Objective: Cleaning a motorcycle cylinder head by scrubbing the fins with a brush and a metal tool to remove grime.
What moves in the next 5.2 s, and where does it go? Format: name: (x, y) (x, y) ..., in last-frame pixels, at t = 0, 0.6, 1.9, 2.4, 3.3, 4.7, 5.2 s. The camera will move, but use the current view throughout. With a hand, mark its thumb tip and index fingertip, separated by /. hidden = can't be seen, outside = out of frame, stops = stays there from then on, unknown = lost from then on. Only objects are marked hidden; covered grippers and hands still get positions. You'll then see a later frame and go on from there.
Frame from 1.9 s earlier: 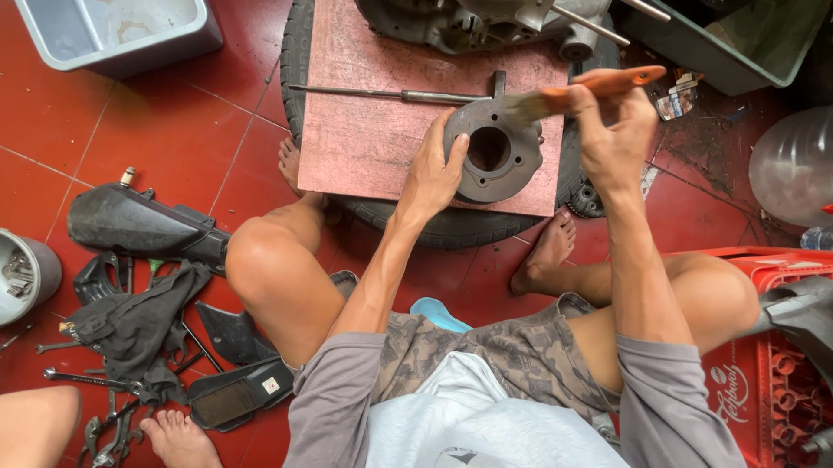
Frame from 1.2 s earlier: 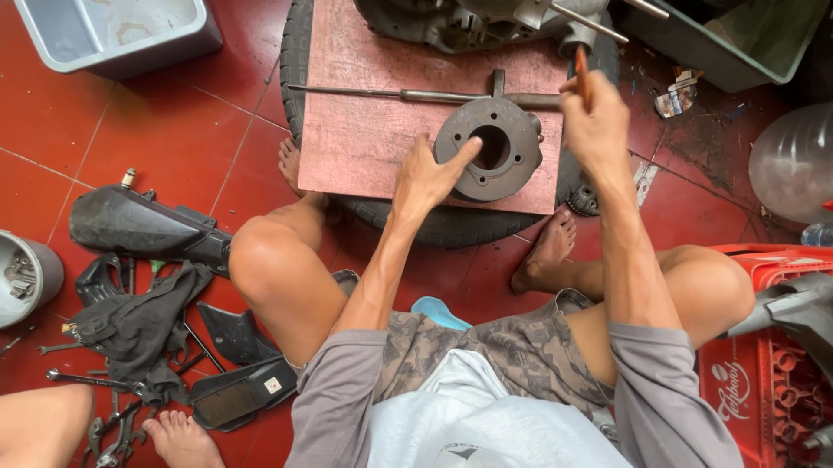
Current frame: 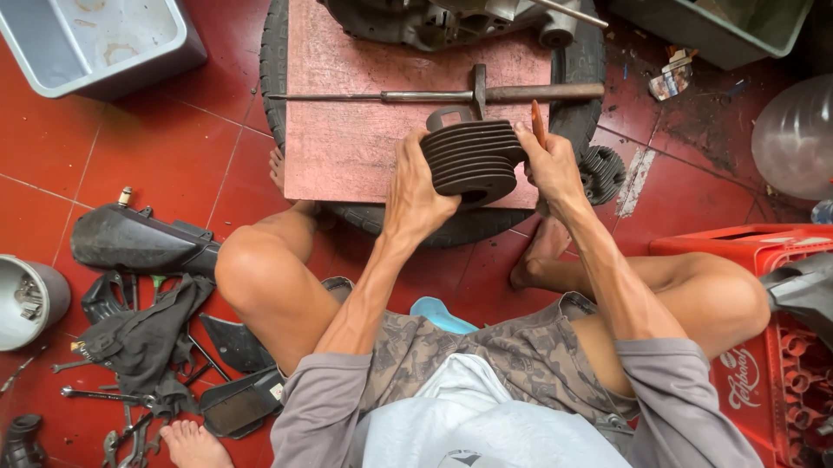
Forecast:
orange-handled paintbrush: (539, 130) (532, 139) (563, 100) (502, 120) (547, 104) (559, 133) (507, 157)
left hand: (451, 192)/(429, 131) (438, 186)/(435, 126) (460, 199)/(445, 127) (466, 196)/(419, 140) (462, 206)/(419, 150) stops
right hand: (520, 126)/(523, 159) (499, 137)/(516, 172) (556, 119)/(550, 118) (463, 137)/(472, 108) (508, 117)/(515, 102) (516, 140)/(526, 125) (467, 156)/(473, 144)

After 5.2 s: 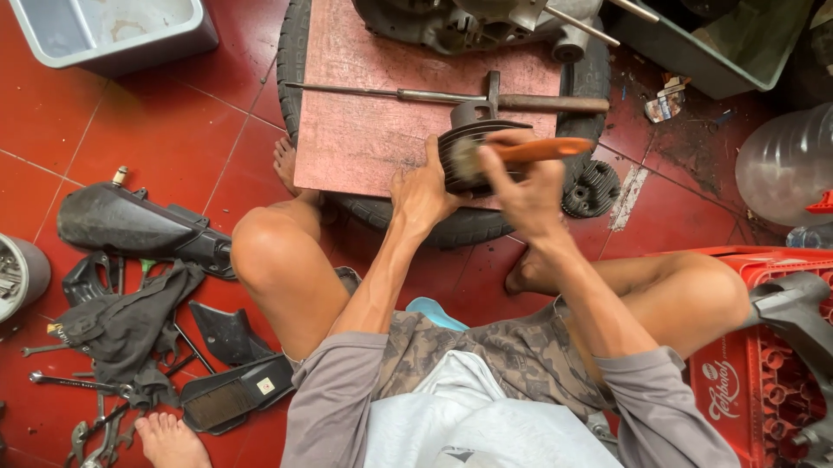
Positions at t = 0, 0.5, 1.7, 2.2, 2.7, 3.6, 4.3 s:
orange-handled paintbrush: (521, 153) (544, 142) (591, 160) (575, 159) (604, 130) (465, 164) (587, 137)
left hand: (470, 201)/(432, 142) (475, 201)/(434, 142) (469, 197)/(432, 138) (472, 198)/(435, 139) (477, 197)/(435, 141) (419, 198)/(438, 139) (442, 202)/(436, 142)
right hand: (481, 150)/(487, 138) (514, 141)/(520, 135) (588, 151)/(590, 156) (553, 159)/(559, 154) (592, 123)/(595, 118) (448, 155)/(458, 162) (572, 132)/(576, 133)

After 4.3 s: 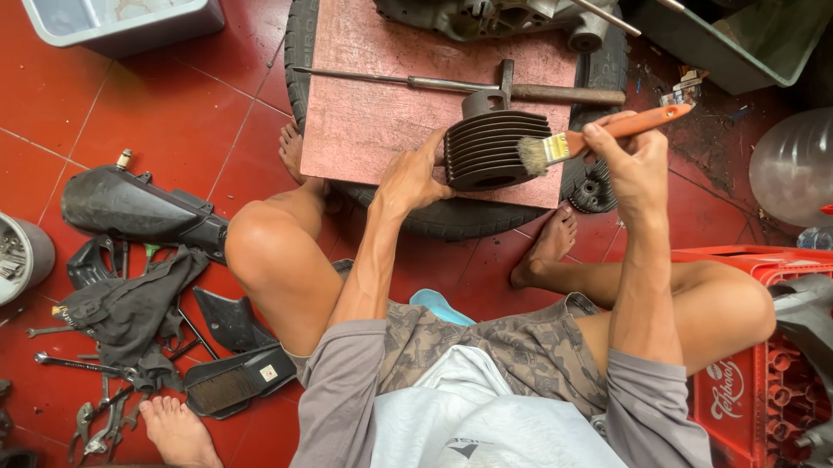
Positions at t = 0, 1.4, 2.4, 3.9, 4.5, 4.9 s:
orange-handled paintbrush: (604, 133) (508, 135) (587, 118) (456, 84) (581, 89) (627, 101)
right hand: (589, 127)/(592, 128) (481, 129)/(489, 127) (567, 112)/(571, 110) (450, 85)/(460, 93) (571, 88)/(572, 89) (611, 102)/(612, 102)

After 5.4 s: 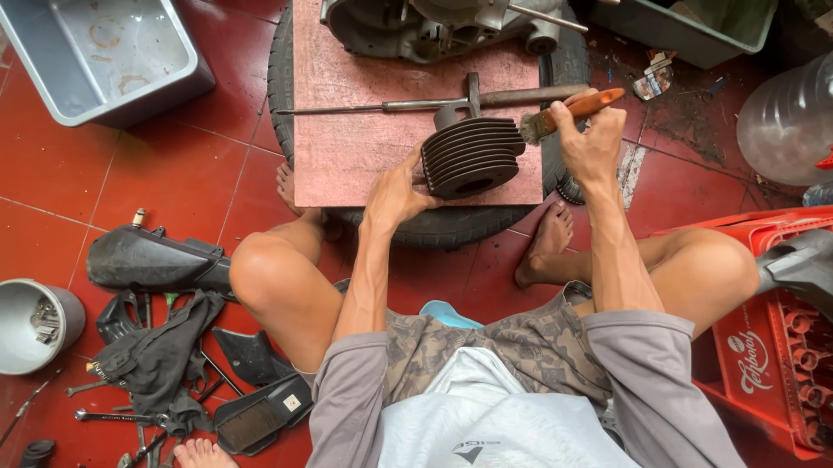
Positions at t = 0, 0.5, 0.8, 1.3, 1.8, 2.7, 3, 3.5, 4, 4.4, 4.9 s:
orange-handled paintbrush: (570, 110) (610, 95) (575, 103) (565, 101) (564, 102) (516, 135) (431, 154) (445, 96) (466, 95) (559, 100) (575, 107)
right hand: (556, 108)/(559, 114) (612, 82)/(606, 93) (564, 95)/(564, 102) (554, 97)/(558, 102) (549, 96)/(553, 96) (496, 111)/(505, 118) (426, 150)/(431, 146) (430, 96)/(439, 99) (453, 90)/(471, 105) (549, 94)/(556, 101) (564, 101)/(570, 103)

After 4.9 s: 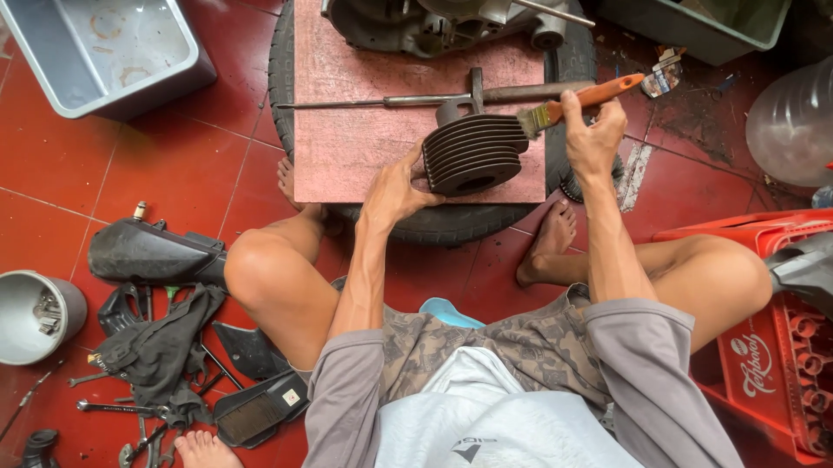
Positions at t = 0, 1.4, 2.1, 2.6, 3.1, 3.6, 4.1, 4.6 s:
orange-handled paintbrush: (579, 101) (591, 104) (450, 143) (435, 97) (442, 121) (531, 100) (602, 109) (579, 110)
right hand: (567, 95)/(574, 97) (589, 88)/(587, 99) (450, 132)/(464, 130) (420, 97)/(431, 100) (428, 116)/(445, 124) (515, 95)/(527, 99) (591, 104)/(603, 110) (566, 102)/(573, 106)

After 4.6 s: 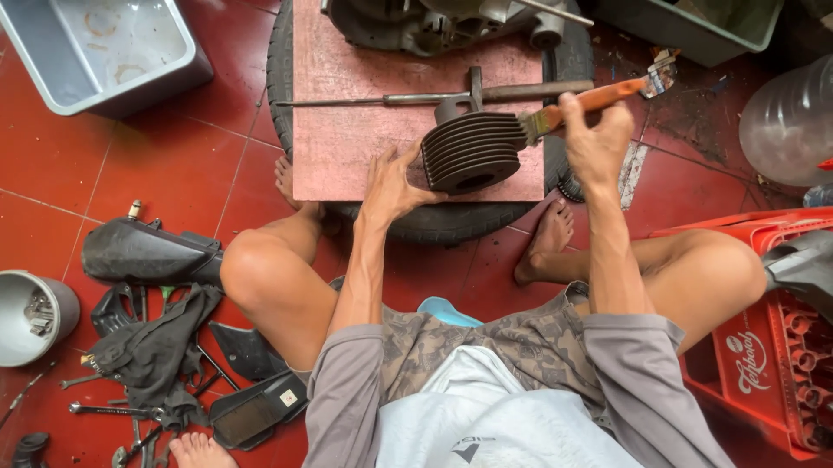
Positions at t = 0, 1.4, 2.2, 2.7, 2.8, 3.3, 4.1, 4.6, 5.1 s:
orange-handled paintbrush: (579, 105) (550, 159) (483, 155) (380, 191) (404, 171) (416, 124) (412, 141) (431, 133) (453, 107)
left hand: (442, 203)/(425, 140) (451, 201)/(423, 136) (436, 200)/(419, 136) (425, 179)/(427, 145) (419, 172)/(427, 147) (451, 203)/(421, 142) (451, 202)/(424, 144) (448, 205)/(422, 143) (468, 204)/(438, 142)
right hand: (566, 98)/(573, 101) (541, 151)/(545, 153) (472, 150)/(476, 149) (388, 192)/(386, 187) (401, 174)/(396, 170) (410, 135)/(414, 122) (403, 163)/(409, 145) (419, 158)/(425, 146) (438, 116)/(446, 104)

